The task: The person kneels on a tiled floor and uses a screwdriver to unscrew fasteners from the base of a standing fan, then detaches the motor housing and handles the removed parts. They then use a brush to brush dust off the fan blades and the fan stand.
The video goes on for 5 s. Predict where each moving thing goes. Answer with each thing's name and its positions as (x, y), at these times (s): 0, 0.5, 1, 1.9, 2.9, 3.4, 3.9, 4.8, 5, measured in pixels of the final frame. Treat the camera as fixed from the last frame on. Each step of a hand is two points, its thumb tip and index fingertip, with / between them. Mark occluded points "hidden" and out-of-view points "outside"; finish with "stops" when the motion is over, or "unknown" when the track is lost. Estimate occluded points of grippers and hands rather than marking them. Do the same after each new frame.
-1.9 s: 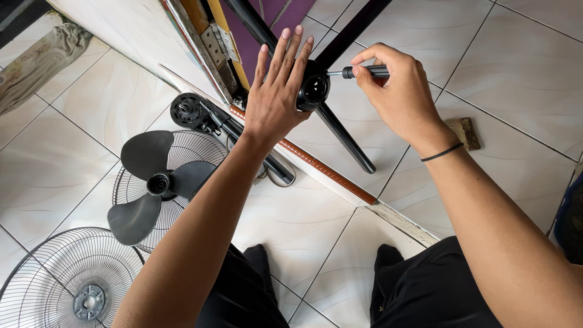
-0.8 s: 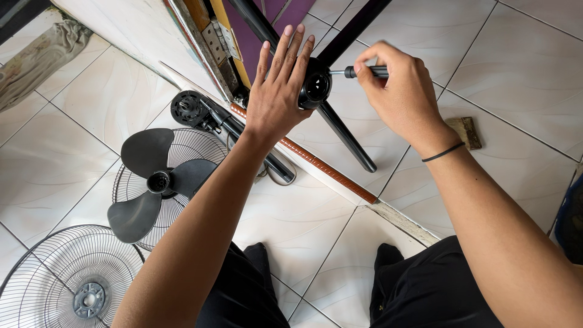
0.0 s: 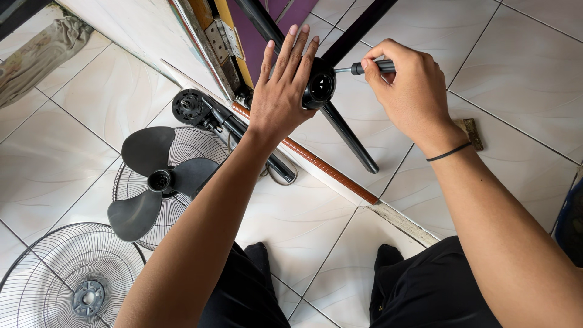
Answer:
black-handled screwdriver: (367, 67) (368, 75) (366, 72) (369, 72) (368, 79) (369, 77) (368, 73) stops
left hand: (317, 112)/(315, 38) (314, 111)/(310, 50) (310, 109)/(309, 50) (312, 111)/(311, 49) (313, 112)/(311, 53) (316, 112)/(315, 47) (317, 114)/(319, 40) stops
right hand: (362, 63)/(369, 67) (362, 66)/(375, 86) (357, 68)/(362, 69) (363, 69)/(365, 72) (363, 85)/(358, 79) (356, 74)/(366, 73) (372, 58)/(374, 76) (361, 69)/(369, 70) (358, 68)/(366, 69)

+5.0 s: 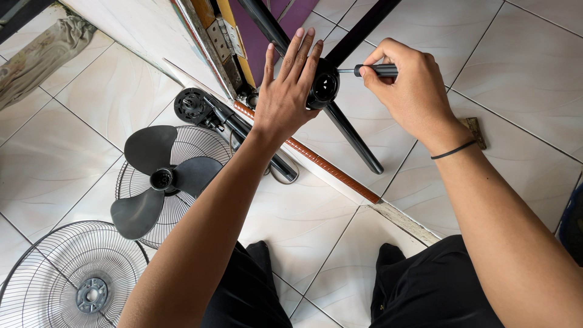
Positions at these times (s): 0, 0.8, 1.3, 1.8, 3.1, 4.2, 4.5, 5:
right hand: (359, 67)/(367, 68) (359, 63)/(370, 74) (360, 71)/(368, 76) (369, 58)/(379, 71) (364, 66)/(373, 66) (362, 68)/(372, 71) (369, 70)/(379, 73) (361, 66)/(367, 72)

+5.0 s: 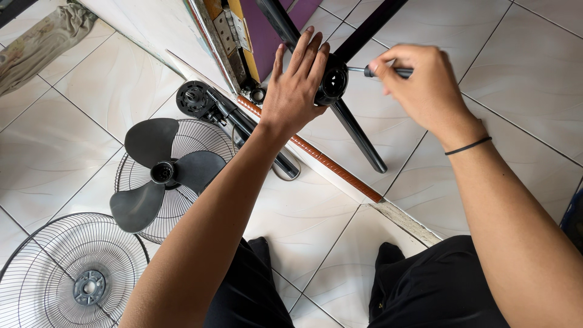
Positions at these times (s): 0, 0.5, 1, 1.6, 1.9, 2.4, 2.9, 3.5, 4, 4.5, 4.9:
right hand: (371, 65)/(376, 71) (375, 63)/(369, 73) (382, 54)/(386, 66) (380, 59)/(385, 69) (383, 60)/(394, 77) (378, 60)/(382, 67) (381, 58)/(381, 66) (378, 56)/(381, 67) (379, 54)/(379, 63) (377, 64)/(379, 63) (378, 59)/(380, 65)

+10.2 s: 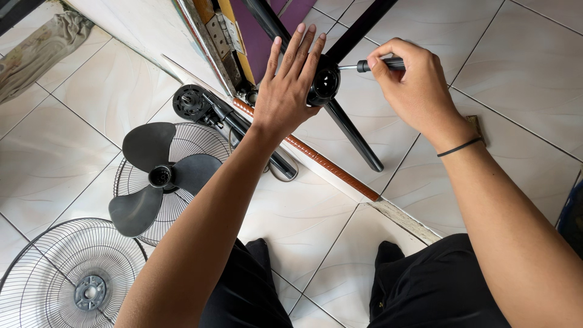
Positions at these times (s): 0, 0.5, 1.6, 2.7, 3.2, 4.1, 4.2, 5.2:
black cross-shaped fan base: (322, 81) (322, 81) (322, 82) (325, 82) (325, 83) (324, 123) (326, 135) (350, 120)
black-handled screwdriver: (373, 66) (373, 67) (373, 70) (386, 110) (403, 161) stops
left hand: (321, 111)/(321, 36) (321, 111)/(322, 37) (323, 110)/(323, 36) (321, 111)/(319, 44) (319, 110)/(319, 52) (317, 152)/(327, 96) (320, 163)/(336, 110) (333, 148)/(346, 90)
right hand: (370, 59)/(372, 64) (375, 55)/(375, 61) (371, 61)/(373, 64) (380, 111)/(388, 106) (398, 162)/(407, 160) (402, 107)/(407, 104) (403, 105)/(415, 92) (361, 142)/(370, 138)

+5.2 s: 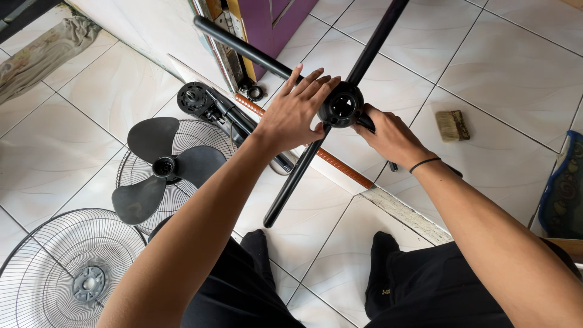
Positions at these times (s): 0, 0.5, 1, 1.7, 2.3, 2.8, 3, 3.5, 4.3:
black cross-shaped fan base: (341, 105) (347, 111) (344, 120) stops
black-handled screwdriver: (392, 163) (392, 163) (392, 163) (409, 125) (384, 84) (355, 99) (351, 104) (357, 102) (366, 99)
left hand: (325, 133)/(336, 77) (347, 140)/(341, 93) (346, 147)/(339, 104) (345, 151)/(343, 108) (348, 147)/(342, 105) stops
right hand: (352, 126)/(360, 122) (353, 134)/(362, 137) (377, 132)/(392, 129) (399, 120)/(407, 122) (377, 90)/(382, 98) (362, 102)/(361, 107) (360, 108)/(362, 112) (352, 108)/(354, 107) (373, 103)/(373, 107)

